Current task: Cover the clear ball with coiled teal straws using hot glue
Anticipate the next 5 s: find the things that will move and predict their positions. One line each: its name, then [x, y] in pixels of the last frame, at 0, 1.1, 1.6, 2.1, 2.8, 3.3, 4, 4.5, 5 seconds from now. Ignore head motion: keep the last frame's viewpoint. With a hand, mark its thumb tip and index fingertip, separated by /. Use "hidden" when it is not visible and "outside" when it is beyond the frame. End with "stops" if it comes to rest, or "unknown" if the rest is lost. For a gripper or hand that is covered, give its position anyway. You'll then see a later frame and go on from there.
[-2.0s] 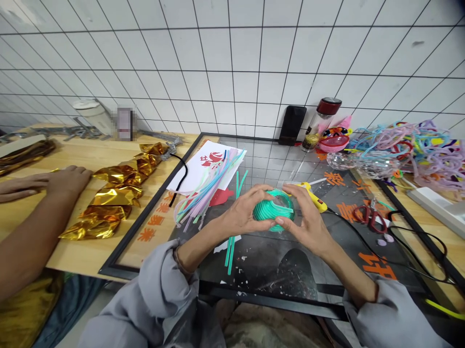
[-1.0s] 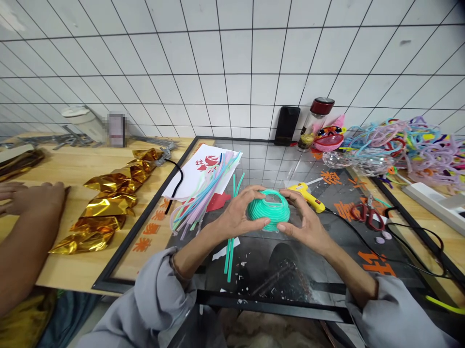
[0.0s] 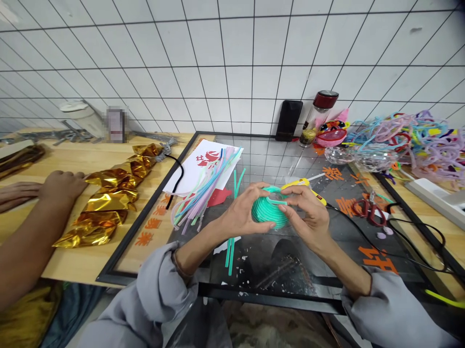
yellow hot glue gun: [305, 187] [305, 187] [299, 188] [318, 175] [305, 179] stops
left hand: [274, 228]/[273, 197] [276, 237]/[272, 192] [269, 225]/[264, 189] [268, 224]/[264, 187] [269, 226]/[268, 186] [268, 225]/[268, 186] [269, 226]/[270, 187] stops
right hand: [281, 206]/[279, 208] [276, 217]/[280, 197] [294, 193]/[306, 192] [313, 183]/[325, 177] [303, 186]/[313, 181] [303, 185]/[312, 183] [301, 188]/[312, 186] stops

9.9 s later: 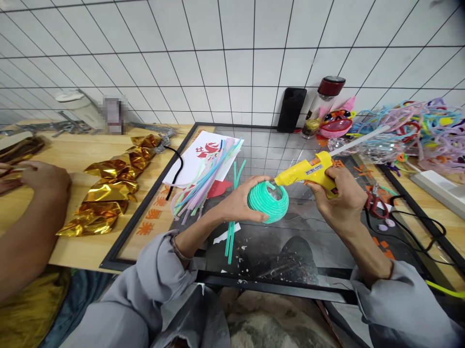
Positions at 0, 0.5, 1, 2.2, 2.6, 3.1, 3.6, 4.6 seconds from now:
yellow hot glue gun: [309, 171] [311, 170] [310, 171] [301, 181] [306, 179] stops
right hand: [307, 182]/[318, 177] [309, 182]/[319, 176] [308, 183]/[317, 177] [300, 183]/[306, 185] [292, 193]/[285, 189] [286, 192]/[274, 193] [289, 195]/[274, 197] [285, 195]/[274, 198]

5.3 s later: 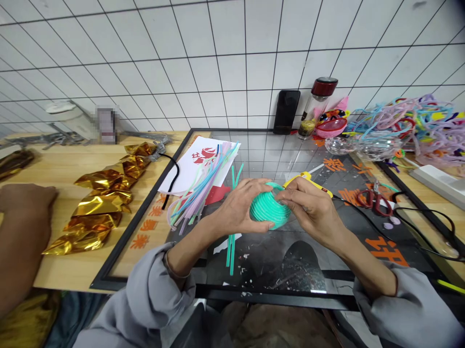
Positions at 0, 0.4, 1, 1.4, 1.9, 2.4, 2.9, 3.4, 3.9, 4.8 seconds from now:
right hand: [286, 198]/[273, 200] [286, 199]/[274, 200] [285, 198]/[275, 200] [285, 198]/[274, 199] [284, 198]/[274, 202] [285, 198]/[274, 201] [280, 199]/[278, 186] [282, 200]/[280, 202] [284, 202]/[277, 204] [285, 191]/[269, 182]

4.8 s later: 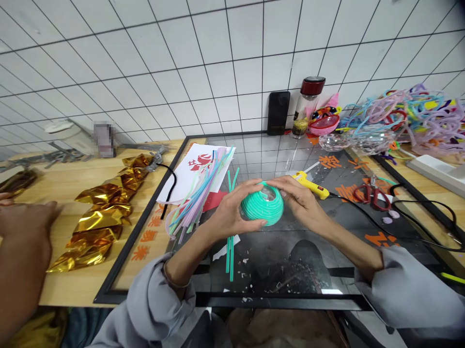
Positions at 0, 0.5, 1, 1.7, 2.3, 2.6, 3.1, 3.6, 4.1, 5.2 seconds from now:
yellow hot glue gun: [305, 182] [305, 182] [305, 182] [305, 182] [305, 182] [305, 182] [296, 181] [304, 171] [310, 177] [301, 178]
left hand: [265, 224]/[266, 188] [262, 218]/[259, 184] [265, 225]/[259, 182] [261, 219]/[257, 182] [264, 222]/[258, 183] [263, 222]/[258, 184] [261, 226]/[260, 185] [259, 227]/[261, 186] [261, 224]/[260, 182] [262, 222]/[261, 180]
right hand: [279, 192]/[262, 184] [276, 207]/[268, 188] [270, 213]/[264, 190] [275, 215]/[256, 215] [274, 214]/[261, 199] [270, 218]/[257, 205] [293, 189]/[307, 181] [301, 178]/[311, 173] [305, 184]/[310, 180] [299, 184]/[304, 187]

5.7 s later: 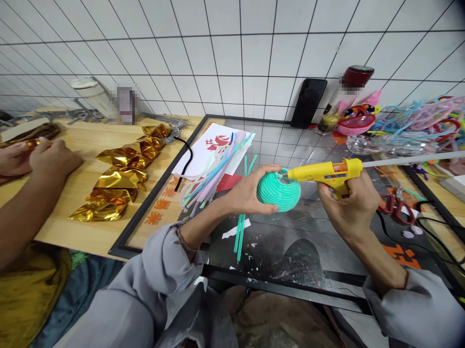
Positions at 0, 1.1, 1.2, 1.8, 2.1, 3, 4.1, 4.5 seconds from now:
yellow hot glue gun: [330, 173] [330, 173] [330, 173] [328, 170] [318, 176] [326, 170] stops
left hand: [278, 213]/[284, 170] [278, 212]/[282, 170] [278, 212]/[282, 169] [276, 213]/[283, 172] [275, 216]/[285, 174] [277, 221]/[293, 180] stops
right hand: [325, 182]/[333, 190] [327, 182]/[334, 189] [327, 182]/[336, 190] [320, 179]/[330, 179] [318, 181]/[327, 182] [295, 187]/[289, 190] [292, 190]/[284, 194] [294, 188]/[283, 192]

